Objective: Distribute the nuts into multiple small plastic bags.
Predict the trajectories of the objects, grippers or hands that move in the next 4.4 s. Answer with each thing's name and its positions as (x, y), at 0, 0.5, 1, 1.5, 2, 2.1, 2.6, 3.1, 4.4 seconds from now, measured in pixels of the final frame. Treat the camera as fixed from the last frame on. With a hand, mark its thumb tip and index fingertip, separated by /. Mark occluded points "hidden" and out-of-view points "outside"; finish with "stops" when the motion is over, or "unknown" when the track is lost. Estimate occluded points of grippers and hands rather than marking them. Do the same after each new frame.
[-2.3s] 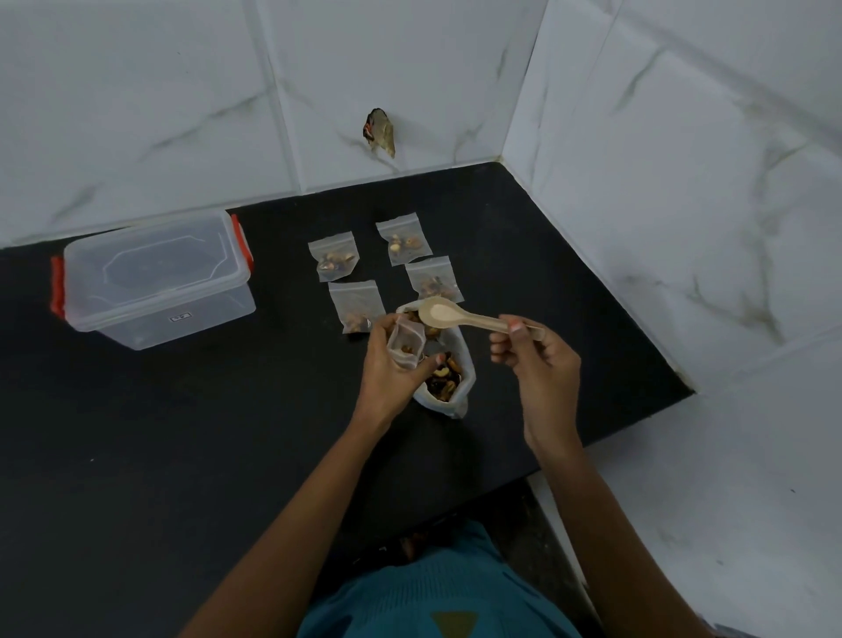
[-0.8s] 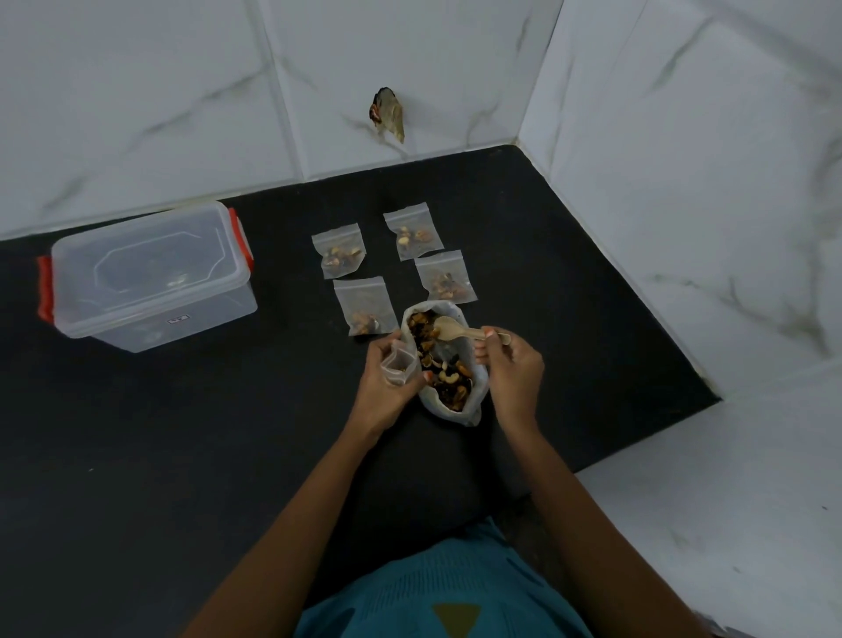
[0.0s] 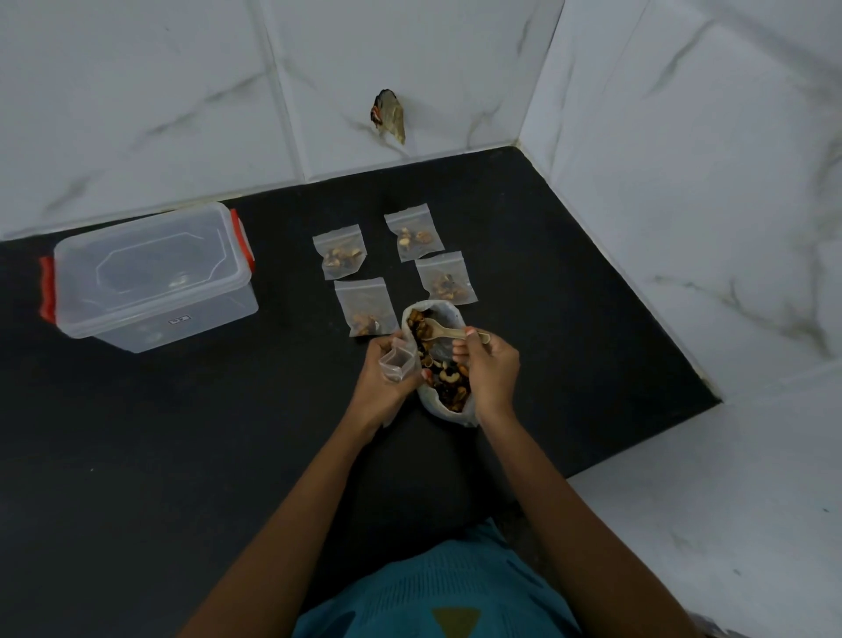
wooden spoon: (455, 333) (467, 340) (472, 336) (449, 353) (458, 349) (469, 339) (475, 368) (466, 381) (468, 398)
small zip bag of nuts: (397, 364) (398, 365) (408, 354) (421, 350) (416, 349) (415, 350) (396, 354) (399, 356) (426, 352)
left hand: (428, 373)/(407, 340) (430, 375)/(405, 340) (443, 369)/(407, 330) (467, 361)/(420, 320) (454, 359)/(416, 319) (453, 363)/(415, 322) (435, 365)/(394, 323) (437, 368)/(399, 326) (397, 296)/(404, 293)
right hand: (471, 330)/(458, 335) (496, 339)/(487, 341) (514, 334)/(498, 330) (461, 363)/(452, 344) (480, 358)/(473, 333) (498, 342)/(493, 327) (491, 368)/(489, 362) (474, 367)/(477, 373) (436, 316)/(444, 300)

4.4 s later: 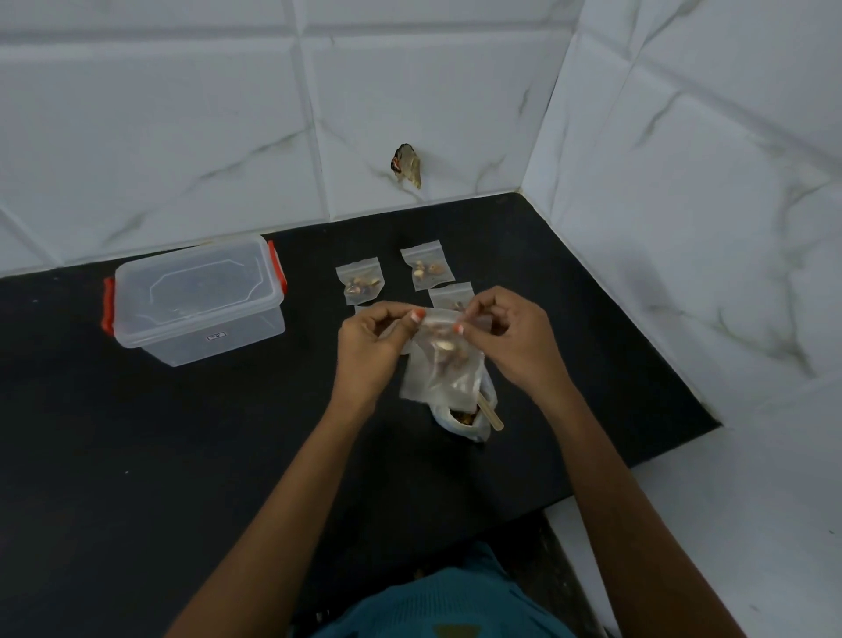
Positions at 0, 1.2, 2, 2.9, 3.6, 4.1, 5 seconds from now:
small zip bag of nuts: (443, 358) (445, 352) (447, 352) (444, 351) (441, 345) (444, 344) (463, 350)
left hand: (418, 309)/(424, 306) (418, 307)/(428, 302) (418, 307)/(427, 302) (434, 314)/(440, 308) (439, 306)/(443, 299) (444, 309)/(447, 303) (437, 315)/(452, 313)
right hand: (452, 326)/(460, 311) (446, 323)/(448, 326) (445, 326)/(452, 316) (461, 313)/(454, 306) (467, 311)/(465, 301) (461, 311)/(452, 308) (462, 318)/(456, 315)

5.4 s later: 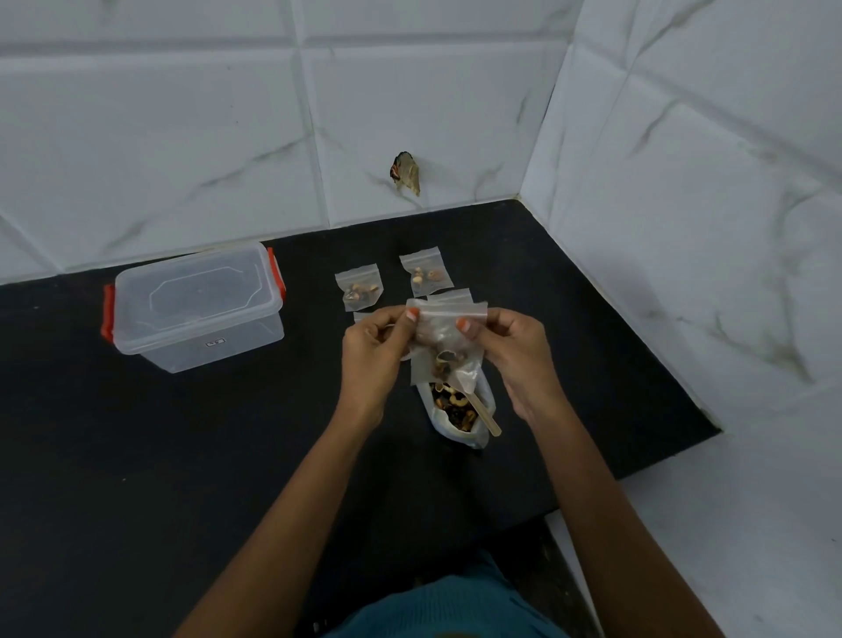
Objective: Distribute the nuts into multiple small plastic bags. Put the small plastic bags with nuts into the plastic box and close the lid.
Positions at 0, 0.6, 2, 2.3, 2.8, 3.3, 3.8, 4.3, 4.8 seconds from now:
small zip bag of nuts: (447, 346) (444, 339) (494, 272) (492, 261) stops
left hand: (412, 312)/(428, 308) (440, 312)/(445, 305) (481, 267)/(468, 248) (478, 260)/(479, 248) (476, 267)/(477, 258) (434, 272)/(441, 264) (257, 316)/(235, 286) (136, 316)/(98, 276) (124, 326)/(115, 294)
right hand: (457, 323)/(457, 312) (456, 319)/(453, 307) (508, 255)/(520, 246) (504, 243)/(501, 238) (497, 253)/(497, 243) (458, 272)/(455, 259) (298, 314)/(310, 274) (232, 295)/(243, 255) (266, 288)/(264, 269)

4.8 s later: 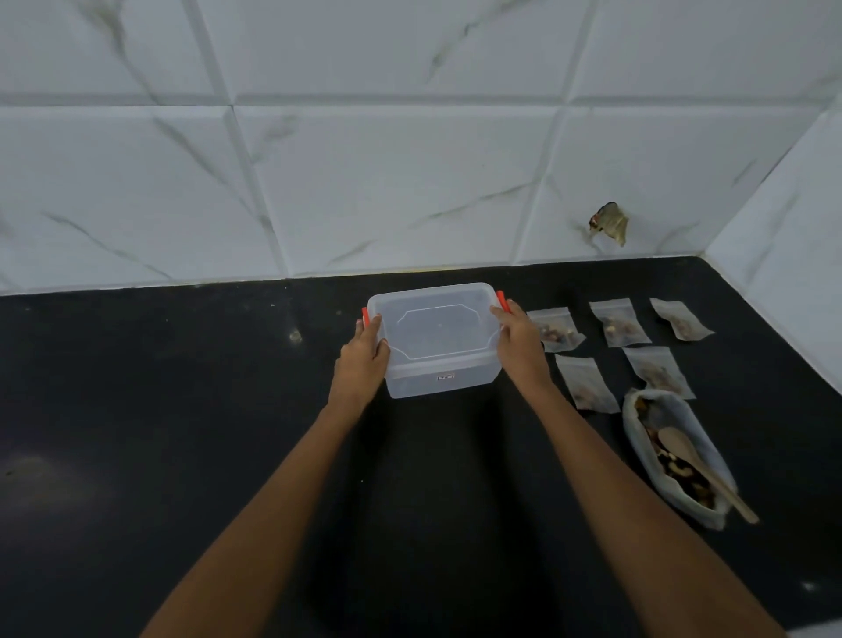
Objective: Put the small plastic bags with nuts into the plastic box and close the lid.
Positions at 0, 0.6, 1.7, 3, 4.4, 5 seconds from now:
clear plastic box with red handles: (438, 351) (485, 459) (489, 481) (494, 480) stops
clear plastic lid: (435, 326) (485, 442) (498, 479) (498, 479) (497, 474) (496, 472)
left hand: (385, 341)/(374, 310) (418, 463)/(402, 407) (551, 463)/(524, 408) (386, 473)/(400, 462) (391, 415)/(439, 431) (429, 466)/(414, 438)
right hand: (502, 323)/(496, 304) (575, 454)/(562, 420) (585, 445)/(571, 453) (429, 484)/(443, 416) (425, 405)/(419, 395) (575, 448)/(588, 414)

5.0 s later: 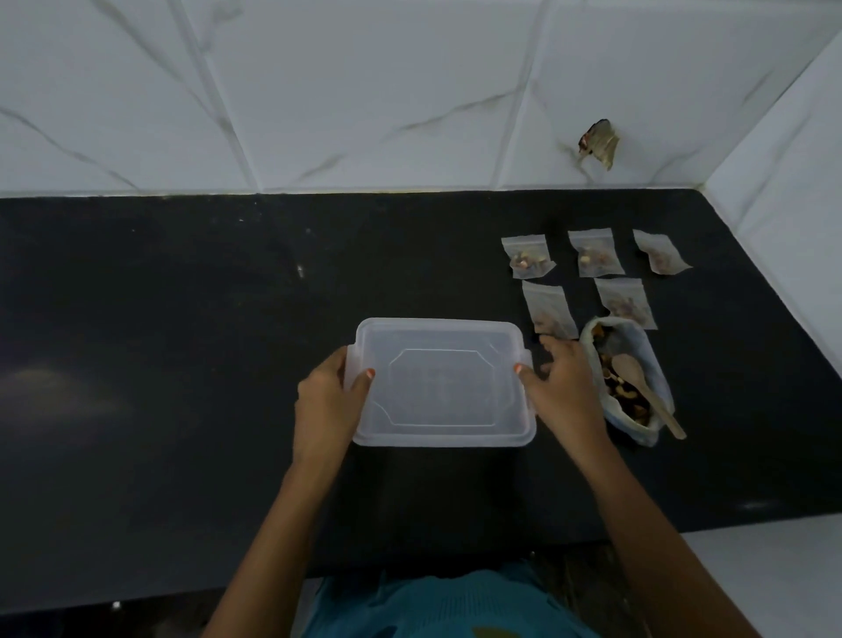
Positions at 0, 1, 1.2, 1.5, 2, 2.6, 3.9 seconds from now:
small zip bag of nuts: (550, 310) (550, 310) (550, 310) (550, 310) (550, 310) (556, 312) (569, 277)
small zip bag of nuts: (626, 303) (626, 303) (626, 303) (626, 303) (626, 303) (618, 295) (635, 284)
clear plastic lid: (441, 381) (428, 254) (421, 267) (420, 285) stops
left hand: (369, 369)/(360, 344) (367, 240)/(352, 227) (366, 254)/(355, 250) (365, 275)/(357, 270) (383, 270)/(369, 258) (564, 300)/(537, 273) (568, 267)/(557, 268)
right hand: (517, 361)/(536, 332) (492, 245)/(505, 230) (478, 261)/(499, 236) (477, 278)/(487, 258) (492, 281)/(494, 269) (608, 287)/(614, 264) (653, 284)/(647, 278)

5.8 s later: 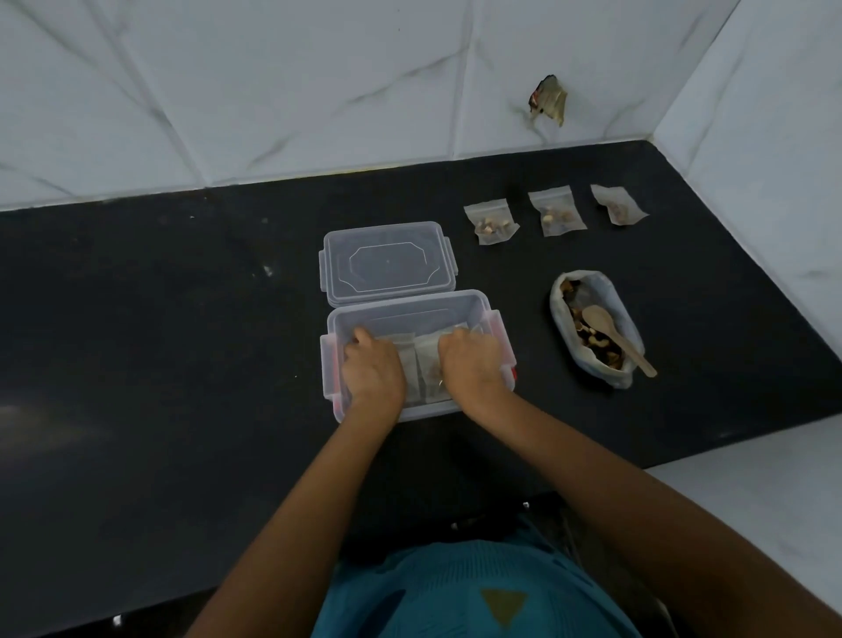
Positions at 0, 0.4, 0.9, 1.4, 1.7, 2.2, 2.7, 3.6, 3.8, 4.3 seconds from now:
small zip bag of nuts: (491, 222) (491, 222) (491, 222) (495, 221) (497, 220) (500, 217) (449, 286) (390, 367) stops
small zip bag of nuts: (556, 210) (556, 210) (556, 210) (557, 210) (554, 207) (568, 202) (536, 270) (441, 353) stops
left hand: (386, 357)/(373, 347) (432, 292)/(419, 290) (492, 220)/(480, 218) (498, 219)/(465, 217) (503, 222)/(483, 219) (509, 214)/(489, 217) (456, 289)/(440, 282) (386, 360)/(374, 344) unknown
right hand: (452, 340)/(447, 342) (477, 293)/(478, 296) (561, 221)/(564, 217) (556, 213)/(575, 212) (552, 215)/(561, 211) (563, 211)/(561, 203) (533, 280)/(527, 264) (453, 351)/(463, 340) (469, 341)/(467, 343) (461, 346)/(463, 342)

